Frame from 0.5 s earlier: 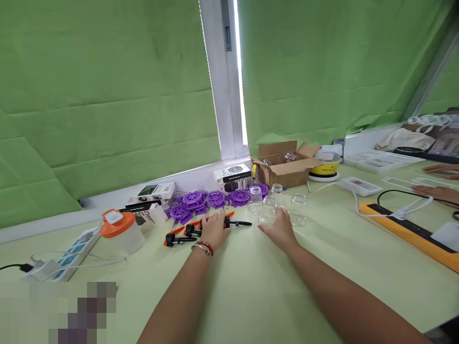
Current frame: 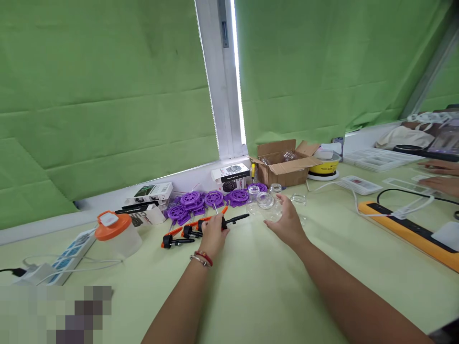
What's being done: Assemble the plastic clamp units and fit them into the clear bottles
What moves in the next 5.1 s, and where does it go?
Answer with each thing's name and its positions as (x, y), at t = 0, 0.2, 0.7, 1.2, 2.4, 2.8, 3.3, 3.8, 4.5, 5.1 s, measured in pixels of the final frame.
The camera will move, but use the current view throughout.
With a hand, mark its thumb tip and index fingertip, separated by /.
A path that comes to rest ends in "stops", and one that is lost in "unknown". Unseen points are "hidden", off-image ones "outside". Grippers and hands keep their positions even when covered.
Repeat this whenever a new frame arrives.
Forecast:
black and orange sprayer clamp unit: (227, 222) (210, 230) (206, 251) (214, 255) stops
clear plastic bottle: (270, 208) (264, 213) (241, 240) (237, 252) stops
left hand: (226, 230)/(226, 218) (215, 236)/(209, 225) (213, 260)/(206, 244) (221, 266)/(214, 248) stops
right hand: (267, 219)/(275, 196) (268, 223)/(268, 203) (259, 248)/(242, 229) (249, 266)/(235, 238) (254, 262)/(243, 230) (253, 254)/(242, 232) (251, 236)/(242, 231) (255, 260)/(243, 230) (250, 241)/(241, 234) (255, 262)/(242, 231)

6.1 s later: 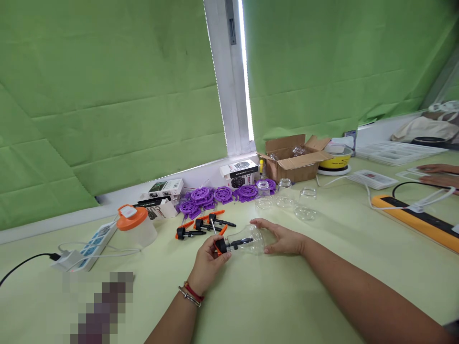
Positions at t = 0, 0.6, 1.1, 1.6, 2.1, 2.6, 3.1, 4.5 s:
right hand: (266, 253)/(252, 222) (260, 233)/(250, 232) (266, 253)/(252, 223) (262, 236)/(251, 235) (267, 252)/(252, 223) (261, 235)/(251, 234) (266, 255)/(251, 223) (267, 255)/(252, 224)

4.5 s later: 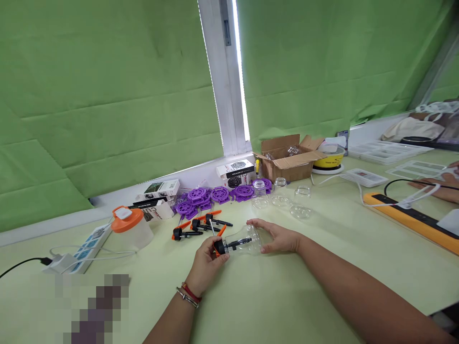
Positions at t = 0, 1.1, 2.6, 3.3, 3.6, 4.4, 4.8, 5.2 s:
black and orange sprayer clamp unit: (223, 247) (223, 245) (223, 246) (223, 245) (223, 245) (225, 243) (225, 241) (241, 197)
clear plastic bottle: (246, 241) (246, 241) (245, 241) (245, 241) (245, 243) (247, 242) (246, 239) (246, 214)
left hand: (230, 255)/(224, 240) (230, 255)/(224, 239) (229, 254)/(223, 239) (228, 253)/(224, 238) (222, 252)/(224, 236) (228, 250)/(226, 234) (228, 249)/(222, 226) (225, 250)/(215, 225)
right hand: (263, 253)/(248, 224) (256, 236)/(248, 236) (262, 250)/(248, 220) (257, 241)/(246, 230) (256, 236)/(247, 234) (257, 236)/(247, 234) (252, 252)/(240, 225) (243, 221)/(246, 204)

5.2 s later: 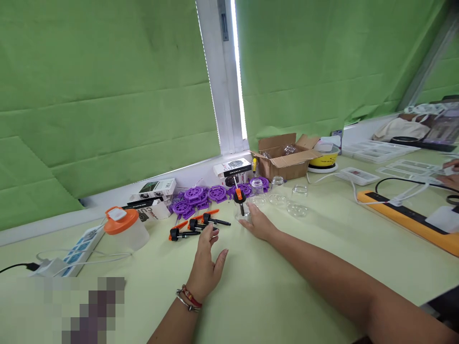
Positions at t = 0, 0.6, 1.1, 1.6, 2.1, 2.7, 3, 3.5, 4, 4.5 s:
black and orange sprayer clamp unit: (240, 197) (233, 190) stops
clear plastic bottle: (244, 213) (236, 205) stops
black and orange sprayer clamp unit: (210, 219) (210, 219) (210, 220) (204, 231) (204, 247) (203, 246) (203, 245) (215, 250) (218, 252) (221, 248)
clear plastic bottle: (298, 203) (298, 203) (298, 203) (298, 203) (299, 200) (277, 201) (251, 226) (237, 247) (239, 247) (245, 241)
left hand: (224, 250)/(213, 225) (224, 253)/(219, 227) (220, 250)/(215, 229) (201, 234)/(201, 230) (205, 234)/(204, 240) (200, 233)/(203, 239) (200, 233)/(203, 240) (209, 235)/(215, 240) (217, 238)/(219, 239) (221, 232)/(221, 236)
right hand: (241, 220)/(244, 203) (234, 210)/(242, 191) (225, 227)/(220, 224) (229, 233)/(222, 233) (281, 202)/(311, 184) (277, 210)/(279, 191) (268, 229)/(251, 214) (248, 265)/(234, 233) (252, 260)/(238, 229) (254, 261)/(245, 226)

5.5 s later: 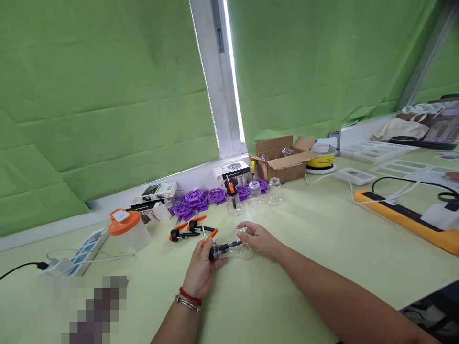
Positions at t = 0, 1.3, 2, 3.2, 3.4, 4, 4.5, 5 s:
right hand: (238, 233)/(236, 229) (244, 224)/(241, 237) (244, 226)/(242, 239) (244, 226)/(243, 242) (244, 243)/(237, 223) (243, 232)/(240, 237) (243, 235)/(237, 226) (242, 242)/(237, 232)

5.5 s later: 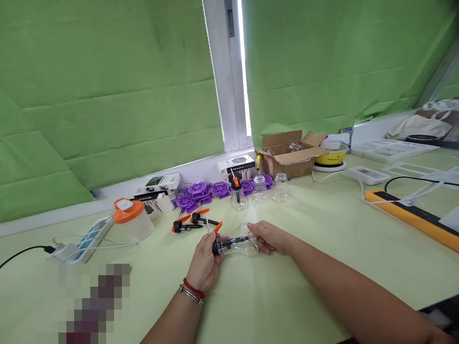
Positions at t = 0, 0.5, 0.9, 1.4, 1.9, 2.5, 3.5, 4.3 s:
left hand: (215, 231)/(220, 234) (212, 228)/(218, 236) (210, 229)/(214, 244) stops
right hand: (247, 223)/(254, 245) (246, 237)/(240, 222) (248, 258)/(238, 218) (250, 247)/(240, 226) (248, 222)/(243, 233) (247, 240)/(242, 224) (248, 221)/(248, 244) (247, 239)/(239, 223)

